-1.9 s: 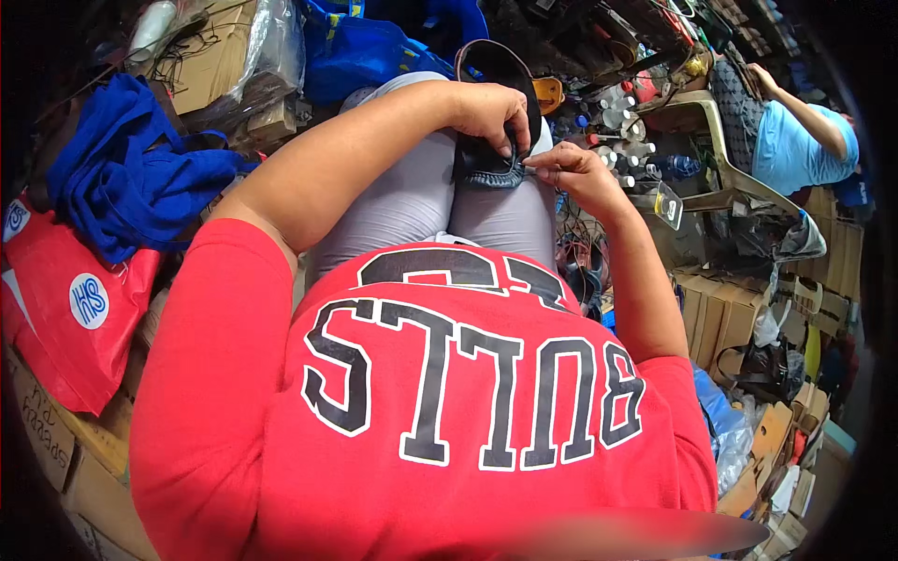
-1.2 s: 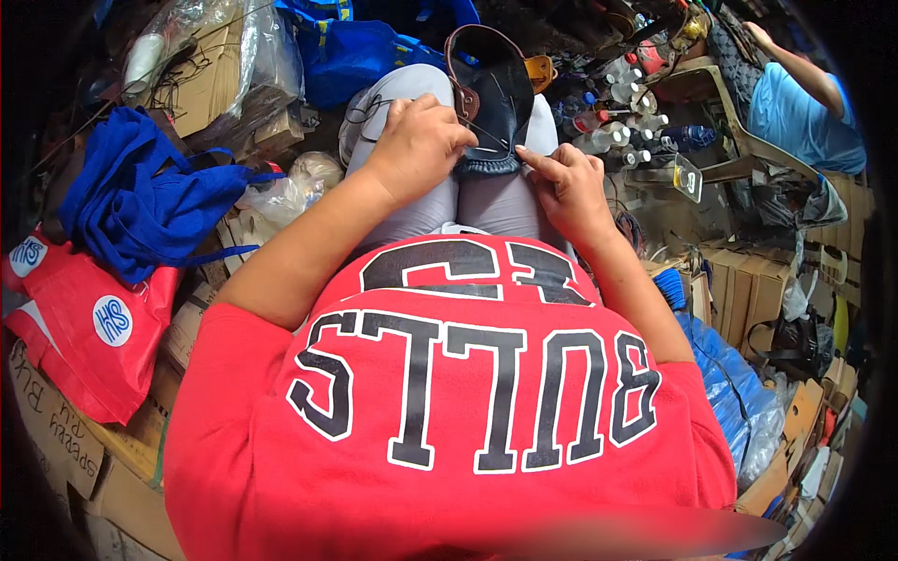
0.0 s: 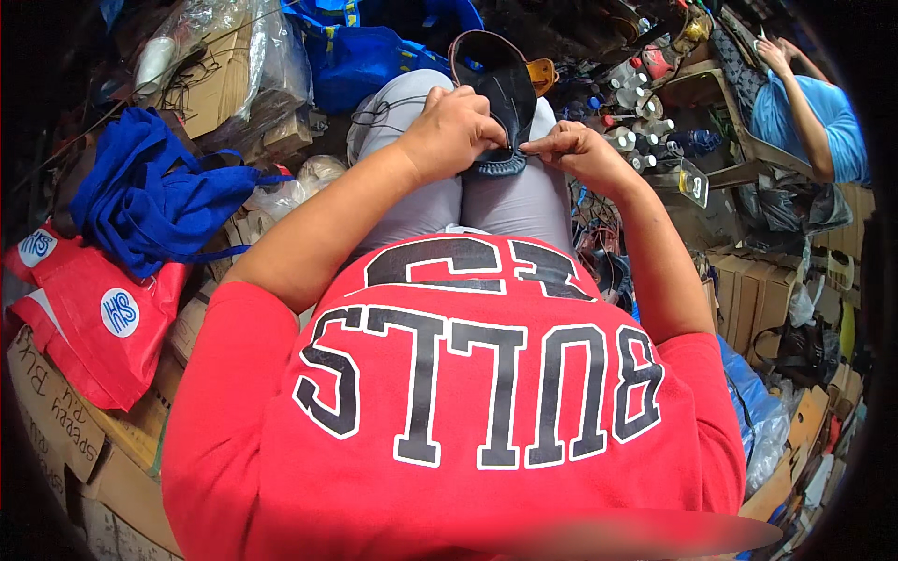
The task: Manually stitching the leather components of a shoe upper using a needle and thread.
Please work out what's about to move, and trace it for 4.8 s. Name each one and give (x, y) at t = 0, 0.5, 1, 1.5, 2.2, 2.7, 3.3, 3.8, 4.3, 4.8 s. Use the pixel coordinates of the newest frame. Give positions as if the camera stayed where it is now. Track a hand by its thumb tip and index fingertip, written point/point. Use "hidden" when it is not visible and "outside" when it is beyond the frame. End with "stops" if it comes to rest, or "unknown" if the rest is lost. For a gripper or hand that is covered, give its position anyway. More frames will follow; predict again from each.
needle with black thread: (516, 150) (520, 147) (528, 150) (563, 131) (542, 150) (546, 74) (516, 89) (678, 205) (561, 148) (526, 142)
needle with black thread: (504, 147) (502, 147) (486, 148) (510, 140) (487, 145) (483, 131) (482, 120) (169, 95) (399, 87) (399, 87)
left hand: (490, 146)/(499, 147) (494, 153)/(493, 143) (473, 143)/(473, 143) (493, 147)/(493, 144) (451, 144)/(459, 145) (466, 139)/(468, 139) (471, 108)/(466, 122) (156, 96)/(150, 93) (493, 138)/(505, 106) (511, 142)/(511, 132)
right hand: (561, 164)/(523, 148) (530, 158)/(521, 144) (537, 151)/(545, 153) (569, 132)/(576, 129) (560, 159)/(556, 158) (584, 66)/(554, 67) (550, 105)/(518, 89) (685, 214)/(684, 204) (574, 162)/(564, 147) (538, 150)/(531, 141)

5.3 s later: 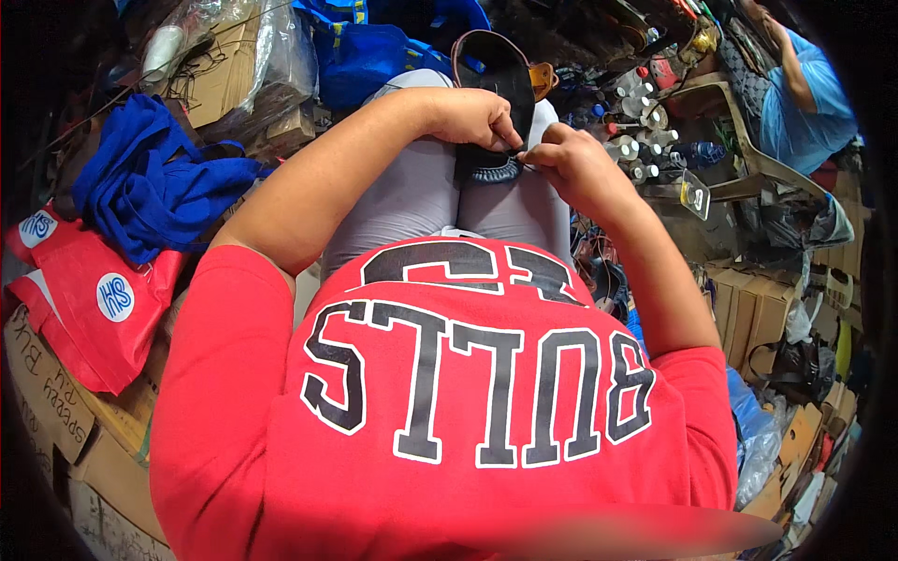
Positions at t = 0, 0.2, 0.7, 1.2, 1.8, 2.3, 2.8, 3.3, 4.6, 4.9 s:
needle with black thread: (518, 154) (514, 146) (521, 151) (573, 149) (560, 174) (601, 195) (609, 163) hidden (530, 179) (555, 155)
needle with black thread: (401, 86) (401, 86) (401, 86) (453, 95) (409, 133) (455, 215) (416, 181) (390, 197) hidden (400, 196)
left hand: (495, 155)/(515, 151) (495, 151)/(514, 143) (493, 140)/(499, 111) (427, 51)/(441, 93) (253, 38)/(278, 9) (283, 25)/outside (155, 100)/outside (104, 153)/(158, 38) (515, 140)/(518, 107) (506, 134)/(513, 117)
right hand: (546, 165)/(526, 158) (534, 158)/(522, 158) (538, 157)/(538, 165) (618, 196)/(611, 191) (646, 201)/(636, 194) (606, 200)/(604, 192) (610, 171)/(620, 162) (493, 123)/(503, 88) (529, 189)/(538, 196) (574, 181)/(563, 169)

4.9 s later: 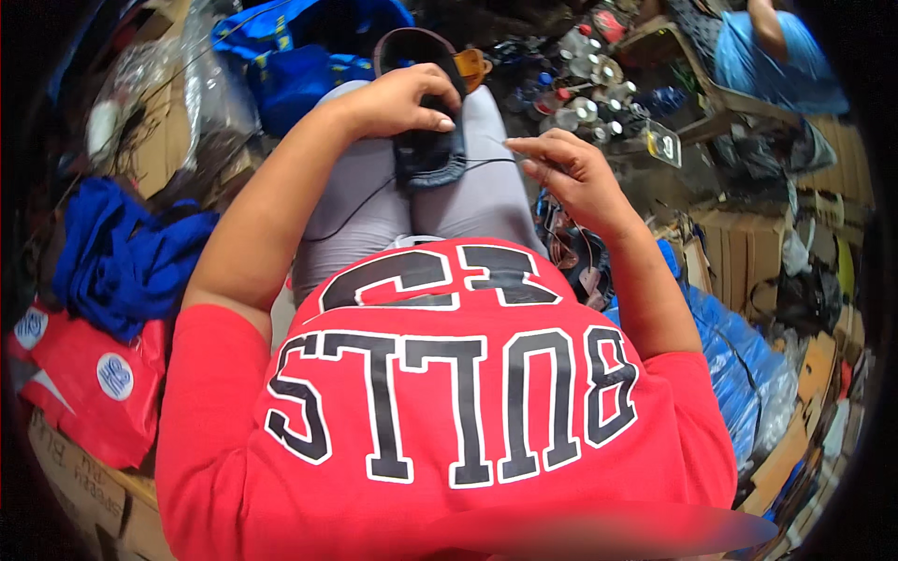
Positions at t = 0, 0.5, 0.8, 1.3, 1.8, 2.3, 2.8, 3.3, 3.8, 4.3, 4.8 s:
needle with black thread: (500, 142) (475, 147) (471, 146) (469, 146) (467, 146) (456, 150) (465, 146) (463, 146) (463, 146) (462, 142) (474, 146)
needle with black thread: (354, 213) (354, 213) (354, 213) (354, 213) (352, 152) (353, 89) (441, 149) (444, 148) (444, 149) (437, 150) (444, 151)
left hand: (447, 129)/(451, 110) (448, 134)/(461, 129) (450, 135)/(467, 132) (451, 136)/(468, 130) (446, 134)/(454, 100) (298, 119)/(322, 101) (414, 151)/(433, 146) (422, 153)/(436, 149) (417, 158)/(433, 153) (430, 156)/(430, 149) (428, 153)/(428, 153)
right hand: (525, 165)/(511, 155) (507, 157)/(488, 147) (508, 158)/(488, 143) (503, 155)/(478, 144) (479, 153)/(472, 144) (490, 178)/(463, 157) (518, 153)/(476, 146) (512, 152)/(471, 148) (514, 161)/(470, 150) (481, 156)/(466, 140) (489, 148)/(493, 145)

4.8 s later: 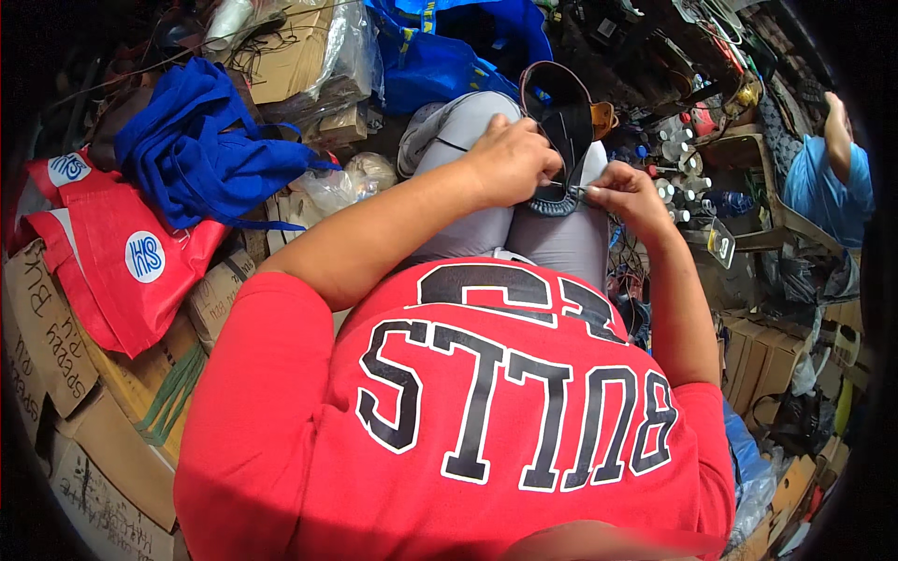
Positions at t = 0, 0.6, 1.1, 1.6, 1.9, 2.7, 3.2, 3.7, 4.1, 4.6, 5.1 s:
needle with black thread: (578, 188) (615, 172) (579, 186) (602, 149) (647, 227) (582, 181) (570, 187) (558, 170) (612, 182) (604, 186) (596, 190)
needle with black thread: (556, 182) (573, 185) (556, 182) (591, 221) (367, 106) hidden hidden hidden (507, 152) (477, 123) (450, 168)
left hand: (541, 179)/(541, 179) (556, 184)/(555, 184) (525, 181)/(532, 183) (608, 235)/(605, 245) (348, 113)/(348, 107) (557, 175)/(559, 158) (548, 182)/(562, 178) (545, 174)/(560, 162) (486, 149)/(495, 143) (423, 42)/(413, 79) (422, 62)/(418, 31)
right hand: (591, 194)/(594, 193) (620, 170)/(626, 166) (598, 196)/(595, 193) (638, 131)/(621, 140) (660, 238)/(656, 228) (595, 189)/(589, 178) (588, 202)/(578, 191) (569, 192)/(562, 185) (762, 248)/(743, 212) (655, 249)/(662, 260) (676, 195)/(690, 164)

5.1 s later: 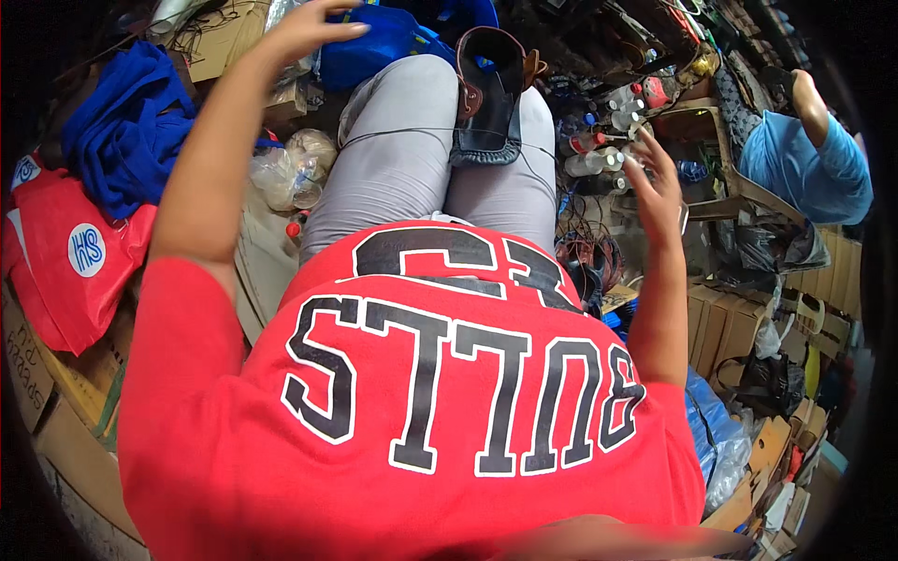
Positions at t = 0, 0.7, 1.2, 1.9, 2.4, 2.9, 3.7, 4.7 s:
needle with black thread: (542, 154) (531, 158) (522, 161) (521, 146) (521, 149) (516, 141) stops
needle with black thread: (386, 133) (418, 129) (418, 129) (418, 129) (418, 129) (474, 98) (495, 133) (501, 137)
left hand: (363, 31)/(362, 1) (476, 67)/(474, 49) (517, 134)/(520, 112) (506, 129)/(522, 129) (507, 137)/(524, 133) (449, 96)/(487, 92) (473, 132)/(487, 132) (475, 138)/(489, 137)
right hand: (626, 159)/(641, 129) (509, 130)/(532, 124) (524, 166)/(543, 178) (543, 161)/(533, 149) (539, 158)/(530, 148) (532, 169)/(519, 150) (548, 168)/(518, 148) (531, 169)/(516, 147)

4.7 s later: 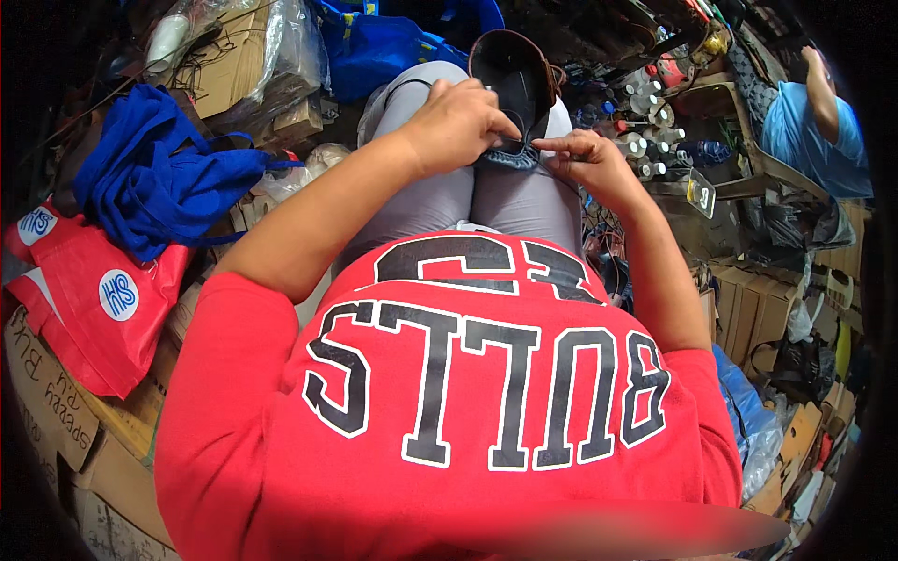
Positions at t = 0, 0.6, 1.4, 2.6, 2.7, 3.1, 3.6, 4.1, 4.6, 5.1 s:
needle with black thread: (530, 144) (531, 146) (582, 129) (548, 163) (605, 180) (657, 223) (548, 143) (538, 149) (535, 148) (524, 129)
needle with black thread: (519, 140) (520, 146) (525, 136) (475, 154) (357, 90) (363, 104) hidden hidden hidden hidden
left hand: (493, 142)/(507, 140) (514, 147)/(512, 134) (513, 138)/(517, 135) (456, 152)/(453, 145) (342, 94)/(341, 83) (282, 53)/(283, 27) (522, 140)/(526, 123) (516, 144)/(536, 140) (517, 141)/(537, 139) (507, 139)/(527, 132)
right hand: (554, 167)/(536, 146) (538, 147)/(538, 140) (592, 129)/(595, 123) (561, 172)/(558, 170) (622, 191)/(618, 182) (665, 234)/(665, 225) (564, 147)/(556, 139) (557, 164)/(546, 150) (554, 162)/(540, 149) (545, 150)/(541, 148)

